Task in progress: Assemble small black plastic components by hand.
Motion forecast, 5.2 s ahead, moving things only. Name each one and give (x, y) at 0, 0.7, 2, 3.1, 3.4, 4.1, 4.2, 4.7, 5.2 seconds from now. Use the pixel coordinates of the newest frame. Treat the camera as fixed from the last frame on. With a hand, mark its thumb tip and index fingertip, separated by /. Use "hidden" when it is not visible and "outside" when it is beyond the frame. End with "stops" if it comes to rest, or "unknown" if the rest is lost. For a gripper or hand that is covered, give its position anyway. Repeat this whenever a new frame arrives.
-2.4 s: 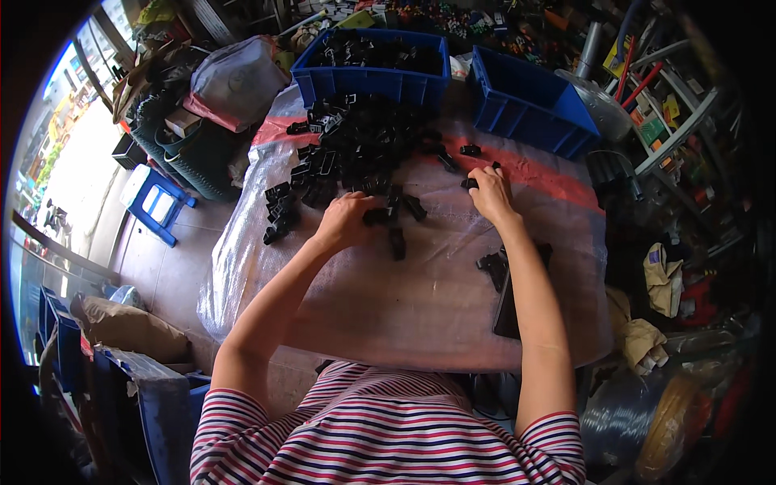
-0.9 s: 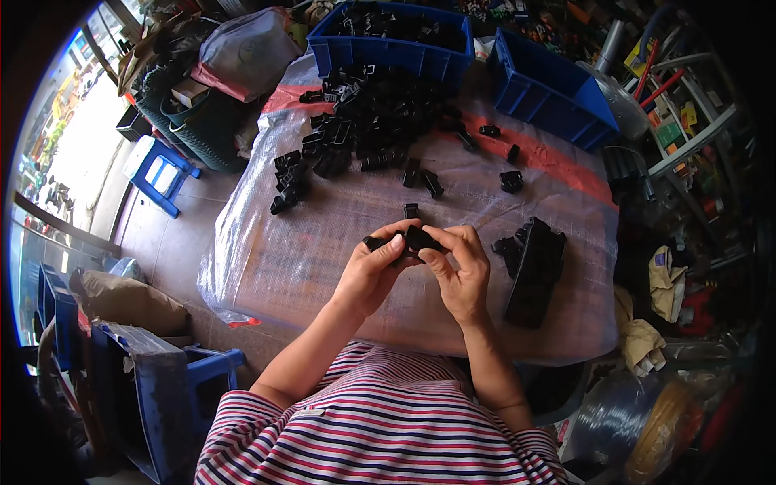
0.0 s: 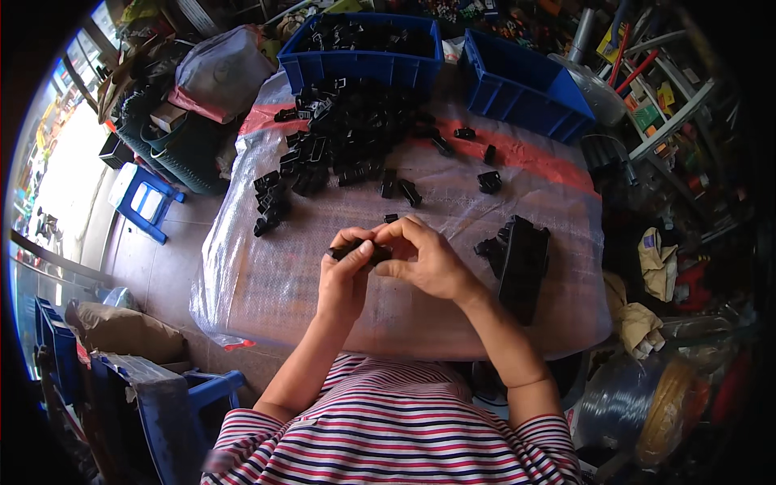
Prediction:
black plastic housing: (348, 251) hidden (364, 61) hidden hidden hidden hidden hidden hidden
black plastic housing: (390, 219) (396, 231) (375, 66) hidden hidden hidden hidden hidden hidden
small black plastic clip: (490, 187) (441, 214) hidden hidden hidden hidden hidden hidden hidden
small black plastic clip: (489, 178) (489, 178) (453, 183) (411, 261) (416, 257) (400, 267) (393, 265) (384, 233) hidden
black plastic housing: hidden hidden hidden (357, 222) (392, 259) (383, 259) (375, 259) (367, 231) hidden
left hand: (367, 246)/(366, 236) (387, 236)/(404, 225) (358, 38)/(375, 46) (355, 230)/(358, 204) (385, 250)/(397, 241) (392, 266)/(400, 245) (392, 266)/(396, 242) (365, 225)/(385, 219) (345, 183)/(342, 173)
right hand: (377, 270)/(383, 240) (446, 225)/(453, 212) (460, 193)/(453, 177) (412, 266)/(415, 248) (414, 264)/(420, 240) (392, 276)/(395, 250) (390, 275)/(391, 252) (388, 245)/(397, 238) (445, 150)/(437, 136)

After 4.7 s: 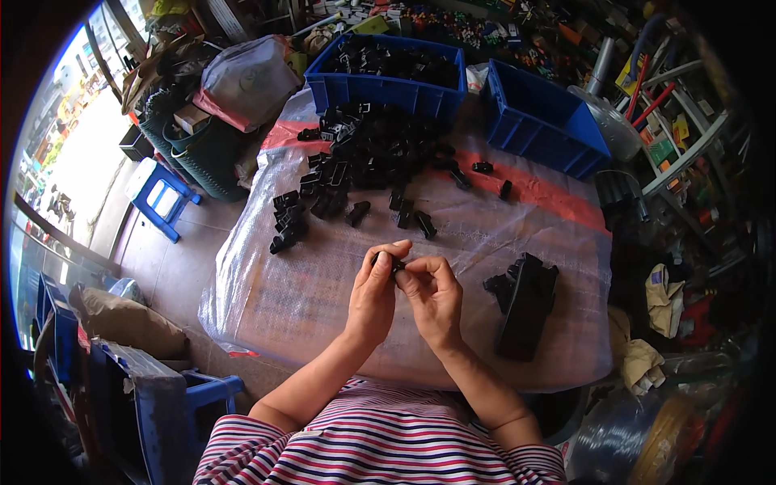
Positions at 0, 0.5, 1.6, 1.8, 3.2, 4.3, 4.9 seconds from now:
black plastic housing: (358, 213) (363, 204) (382, 280) (380, 279) hidden hidden hidden
small black plastic clip: (483, 167) (483, 167) (396, 281) hidden hidden hidden hidden
small black plastic clip: (506, 189) (506, 189) (506, 189) (506, 189) (454, 252) (393, 241) hidden
black plastic housing: (426, 224) (426, 224) (426, 224) (426, 224) (440, 246) (376, 241) hidden
left hand: (379, 254)/(399, 250) (362, 209)/(360, 199) (382, 279)/(387, 263) (378, 279)/(381, 264) (431, 250)/(441, 237) (385, 242)/(388, 226) (376, 33)/(377, 32)
right hand: (400, 275)/(409, 269) (461, 182)/(455, 168) (398, 288)/(404, 272) (394, 286)/(395, 261) (456, 264)/(461, 246) (405, 245)/(405, 224) (446, 187)/(443, 172)

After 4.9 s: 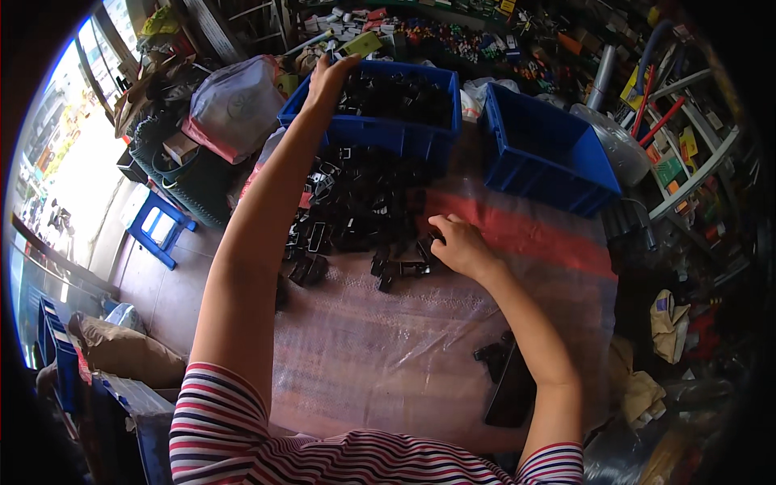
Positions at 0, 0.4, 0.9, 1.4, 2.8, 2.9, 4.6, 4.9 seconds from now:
small black plastic clip: (435, 235) (464, 326) (415, 385) (424, 371) (318, 320) (316, 323) hidden hidden
black plastic housing: hidden hidden (338, 316) (338, 316) (343, 315) (344, 319) (348, 380) (318, 367)
left hand: (357, 64)/(360, 62) (400, 265)/(410, 231) (414, 286)/(413, 265) (420, 385)/(428, 357) (340, 328)/(338, 307) (341, 333)/(340, 310) (335, 376)/(330, 354) (313, 372)/(312, 336)
right hand: (440, 239)/(436, 223) (465, 333)/(465, 308) (421, 394)/(424, 379) (419, 381)/(431, 358) (420, 276)/(415, 264) (422, 281)/(418, 267) (369, 378)/(372, 355) (400, 342)/(392, 324)

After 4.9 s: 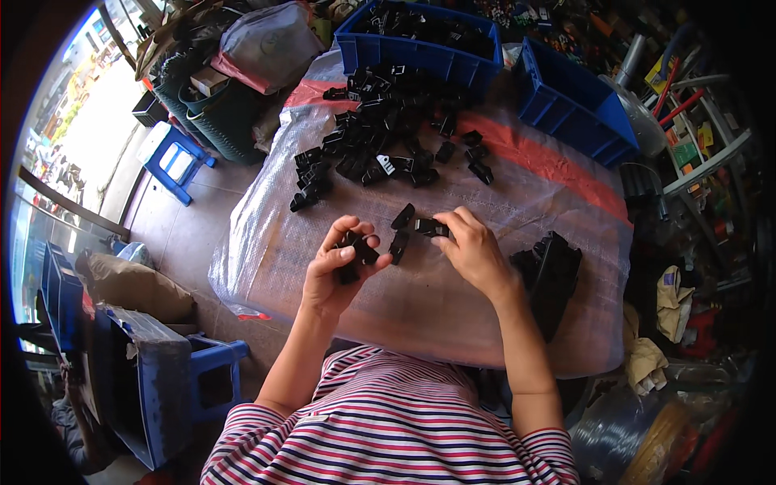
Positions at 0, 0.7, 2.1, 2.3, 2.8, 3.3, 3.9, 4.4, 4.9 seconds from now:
pile of black plastic components: (381, 121) (381, 121) (381, 121) (381, 121) (381, 121) (381, 121) (390, 111) (399, 126) (393, 171)
black plastic housing: (363, 250) (359, 245) (351, 160) (379, 65) hidden hidden hidden hidden hidden
left hand: (356, 255)/(358, 220) (345, 247)/(355, 227) (338, 130)/(357, 135) (362, 37)/(382, 46) (451, 57)/(457, 55) (355, 200)/(361, 174) (398, 123)/(396, 93) (409, 94)/(407, 75) (372, 187)/(384, 158)
right hand: (440, 240)/(433, 222) (412, 231)/(413, 213) (452, 164)/(440, 147) (427, 211)/(415, 194) (498, 158)/(487, 148) (416, 162)/(414, 143) (429, 139)/(433, 126) (431, 117)/(437, 105) (448, 198)/(446, 167)

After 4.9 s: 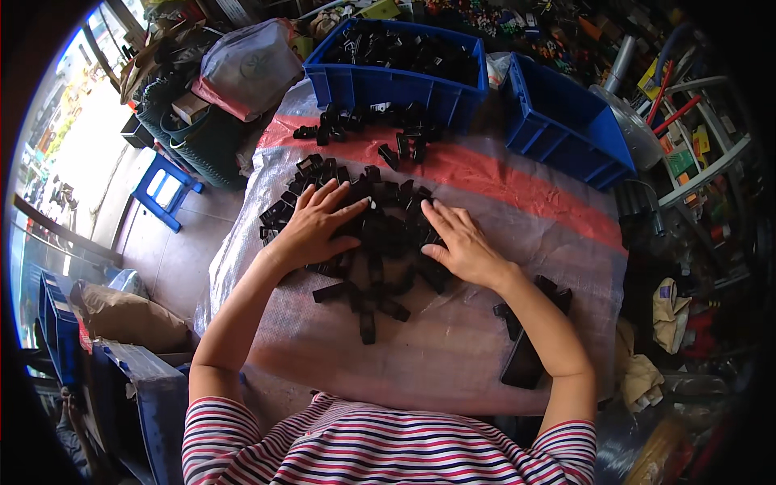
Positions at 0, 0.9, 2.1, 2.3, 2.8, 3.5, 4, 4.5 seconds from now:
pile of black plastic components: (370, 218) (332, 230) stops
small black plastic clip: hidden (434, 231) (390, 348) (383, 354) hidden hidden hidden hidden
small black plastic clip: hidden hidden hidden hidden hidden (439, 144) (436, 203) (414, 342)
left hand: (348, 238)/(359, 205) (362, 296)/(365, 271) (384, 354)/(387, 321) (377, 357)/(381, 331) (299, 298)/(295, 285) (280, 258)/(280, 247) (299, 248)/(296, 229) (334, 259)/(331, 248)
right hand: (428, 246)/(425, 211) (437, 244)/(441, 222) (387, 363)/(399, 339) (379, 371)/(392, 342) (435, 226)/(429, 220) (433, 137)/(431, 126) (442, 208)/(434, 189) (421, 351)/(419, 326)

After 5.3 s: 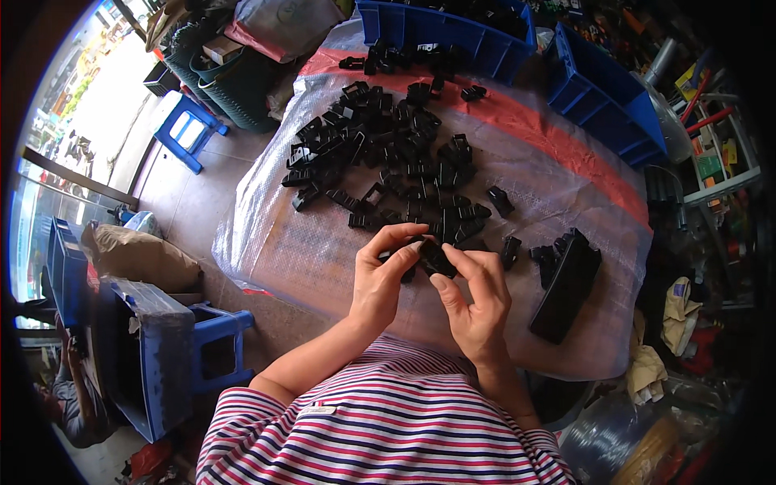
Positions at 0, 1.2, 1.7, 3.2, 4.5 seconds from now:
small black plastic clip: (436, 258) (298, 229) hidden hidden hidden
small black plastic clip: hidden hidden (445, 275) (429, 263) hidden
left hand: (416, 247)/(421, 226) (283, 230)/(299, 201) (372, 240)/(381, 214) (416, 261)/(413, 245) (376, 221)/(387, 211)
right hand: (438, 274)/(452, 246) (459, 197)/(448, 180) (447, 276)/(456, 259) (415, 282)/(431, 246) (466, 304)/(471, 285)

